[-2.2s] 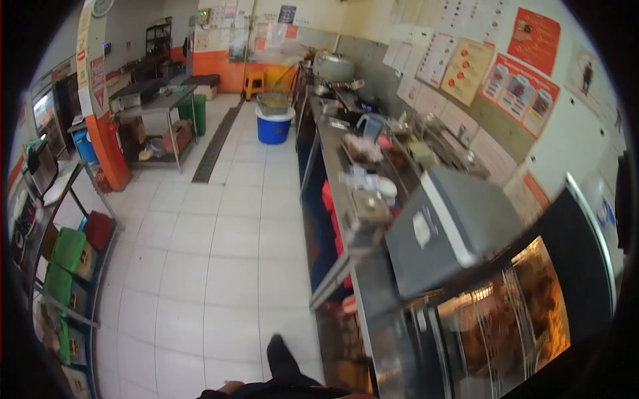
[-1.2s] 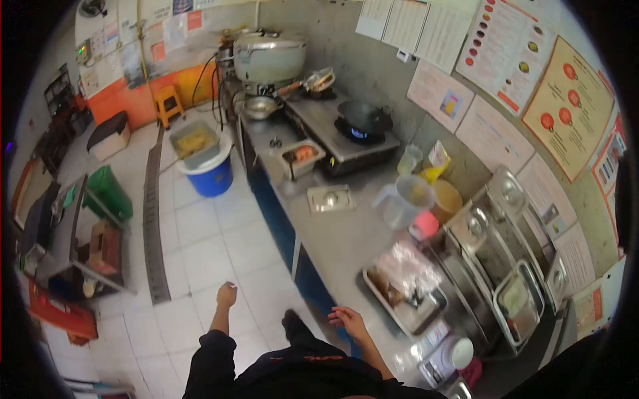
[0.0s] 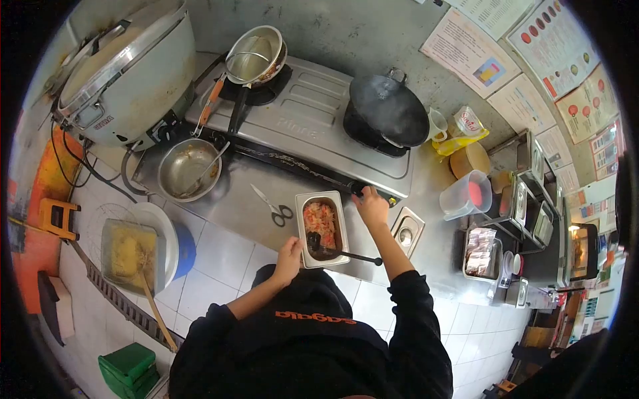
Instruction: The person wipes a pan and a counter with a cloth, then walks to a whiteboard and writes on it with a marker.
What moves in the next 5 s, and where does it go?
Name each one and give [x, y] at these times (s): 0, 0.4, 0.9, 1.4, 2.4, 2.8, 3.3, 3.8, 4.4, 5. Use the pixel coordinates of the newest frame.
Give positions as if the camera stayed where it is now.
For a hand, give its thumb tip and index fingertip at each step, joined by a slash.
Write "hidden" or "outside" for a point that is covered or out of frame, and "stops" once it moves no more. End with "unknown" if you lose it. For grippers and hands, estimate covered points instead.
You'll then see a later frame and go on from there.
dark pink cloth: [521, 265] [521, 265] [521, 265] [521, 265] [521, 265] [521, 265] [521, 265] [533, 263] [488, 277] [445, 276]
black long-handled spoon: [341, 252] [341, 252] [340, 255] [412, 229] [417, 233] [420, 230] [418, 231] [447, 237] [440, 237] [440, 237]
steel pan lid: [405, 234] [405, 234] [405, 234] [405, 234] [407, 237] [411, 235] [413, 233] [441, 237] [430, 235] [430, 235]
black-handled scissors: [274, 207] [274, 207] [276, 209] [252, 196] [239, 187] stops
left hand: [300, 241]/[302, 246] [290, 237]/[294, 241] [287, 211]/[265, 194] [259, 196]/[246, 181] [408, 266]/[405, 250] [417, 254]/[413, 239] [450, 247]/[449, 238] [491, 245]/[491, 239] [485, 292]/[491, 279] [466, 279]/[456, 280]
right hand: [356, 196]/[364, 192] [355, 218]/[360, 234] [360, 274]/[360, 267] [402, 249]/[417, 242] [426, 253]/[431, 243] [436, 255]/[439, 245] [531, 265]/[530, 263] [541, 266]/[541, 265] [501, 272]/[500, 269] [438, 280]/[442, 264]

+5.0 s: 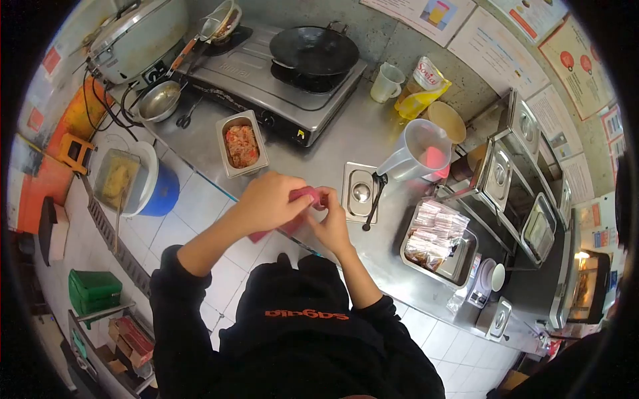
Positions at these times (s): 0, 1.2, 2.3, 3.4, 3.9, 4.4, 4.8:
dark pink cloth: [303, 201] [288, 200] [300, 218] [281, 57] [291, 65] [301, 74] [319, 89]
left hand: [310, 200]/[300, 200] [267, 205]/[264, 198] [294, 207]/[305, 195] [270, 57]/[277, 47] [243, 56]/[241, 44] [229, 156]/[230, 157] [213, 157]/[216, 155]
right hand: [304, 213]/[316, 194] [289, 229]/[291, 224] [307, 224]/[316, 215] [277, 60]/[277, 64] [293, 53]/[288, 65] [305, 66]/[311, 69] [324, 81]/[327, 81]

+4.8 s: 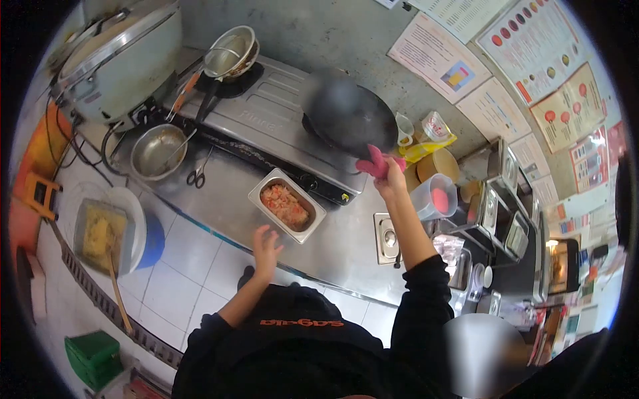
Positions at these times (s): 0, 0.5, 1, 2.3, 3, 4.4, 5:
black wok: [353, 120] [345, 148] [332, 158] [326, 157] [319, 157] [315, 153] [314, 152]
dark pink cloth: [378, 164] [397, 189] [391, 193] [389, 180] [382, 171] [381, 162] [380, 160]
left hand: [272, 234]/[268, 229] [264, 313]/[258, 312] [274, 359]/[268, 363] [298, 376]/[294, 381] [316, 384]/[313, 389] [323, 386]/[320, 390] [324, 386]/[322, 390]
right hand: [384, 157]/[383, 155] [401, 183]/[399, 180] [394, 188]/[393, 186] [389, 179]/[387, 176] [382, 171]/[383, 167] [380, 162]/[384, 160] [379, 160]/[384, 155]

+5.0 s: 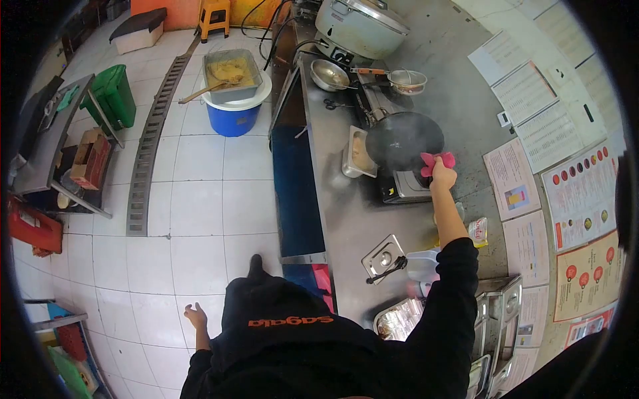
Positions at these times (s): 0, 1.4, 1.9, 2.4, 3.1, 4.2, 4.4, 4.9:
black wok: [404, 142] [402, 137] [400, 135] [405, 143] [299, 109] [329, 206] [321, 211] hidden
dark pink cloth: [435, 164] [436, 152] [438, 147] [444, 170] [337, 139] [310, 227] [294, 224] [372, 141]
left hand: [196, 302]/[188, 304] [198, 296]/[190, 297] [198, 290]/[190, 292] [192, 275]/[184, 277] [158, 233]/[152, 233] [162, 253]/[158, 255] [162, 255]/[159, 258] [197, 233]/[194, 236]
right hand: [435, 158]/[439, 167] [437, 148]/[442, 156] [439, 143]/[444, 151] [446, 165]/[445, 169] [343, 144]/[342, 141] [314, 227]/[316, 226] [298, 224]/[301, 228] [368, 152]/[376, 148]

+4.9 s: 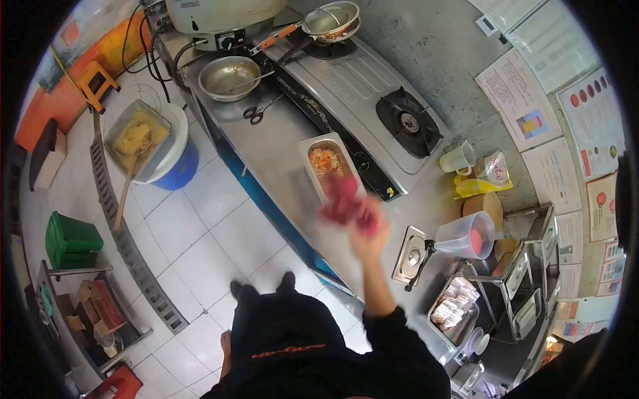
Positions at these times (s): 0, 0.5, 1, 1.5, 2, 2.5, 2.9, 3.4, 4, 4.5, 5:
dark pink cloth: [346, 203] [353, 153] [349, 177] [332, 132] [296, 213] [345, 219] [366, 240] [387, 257] [359, 254] [254, 213] [226, 192]
steel pan of chopped chili mix: [329, 165] [331, 173] [331, 169] [336, 182] [334, 176] [325, 169] stops
black long-handled spoon: [420, 265] [420, 265] [420, 265] [420, 265] [420, 265] [420, 265] [420, 265] [424, 262] [419, 246] [326, 147] [320, 149]
left hand: [230, 332]/[229, 332] [214, 282]/[212, 284] [203, 245]/[202, 247] [196, 249]/[196, 253] [197, 246]/[196, 249] [202, 237]/[200, 237] [227, 243]/[224, 244] [360, 282]/[368, 271] [353, 251]/[351, 243] [247, 221]/[242, 212] [216, 195]/[216, 191]
right hand: [347, 213]/[355, 199] [356, 166]/[354, 161] [354, 187]/[355, 178] [332, 126]/[339, 127] [306, 219]/[311, 220] [341, 230]/[350, 216] [366, 245]/[372, 241] [415, 281]/[423, 277] [433, 273]/[432, 262] [340, 155]/[343, 159] [332, 139]/[334, 142]

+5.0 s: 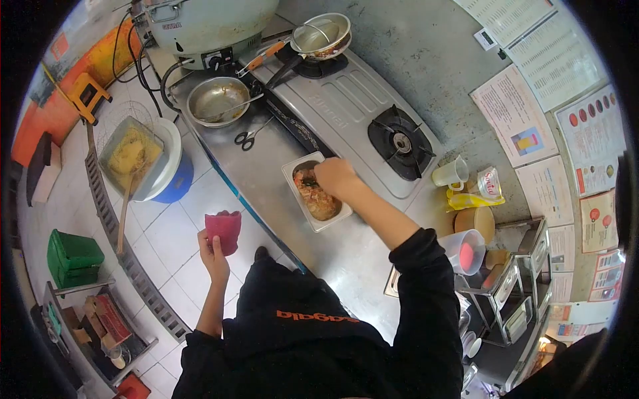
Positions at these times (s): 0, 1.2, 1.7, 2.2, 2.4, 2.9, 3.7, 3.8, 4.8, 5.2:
dark pink cloth: [224, 231] [212, 218] [207, 216] [205, 215] [205, 215] [201, 212] [194, 207] [190, 206] [192, 200] [197, 199]
black long-handled spoon: [312, 182] hidden [312, 173] [319, 184] [316, 185] [316, 201] [308, 191] [312, 186] [318, 185] [317, 194]
left hand: [215, 235]/[214, 230] [190, 217]/[198, 209] [189, 212]/[206, 197] [189, 209]/[204, 197] [188, 209]/[204, 198] [184, 205]/[201, 193] [178, 199]/[193, 187] [175, 200]/[188, 187] [174, 193]/[189, 180] [178, 191]/[194, 178]
right hand: [323, 175]/[325, 177] [317, 181]/[319, 181] [325, 180]/[328, 180] [332, 188]/[335, 188] [325, 197]/[328, 198] [333, 200]/[334, 201] [321, 190]/[323, 190] [326, 178]/[329, 179] [330, 186]/[333, 188] [329, 178]/[333, 179]

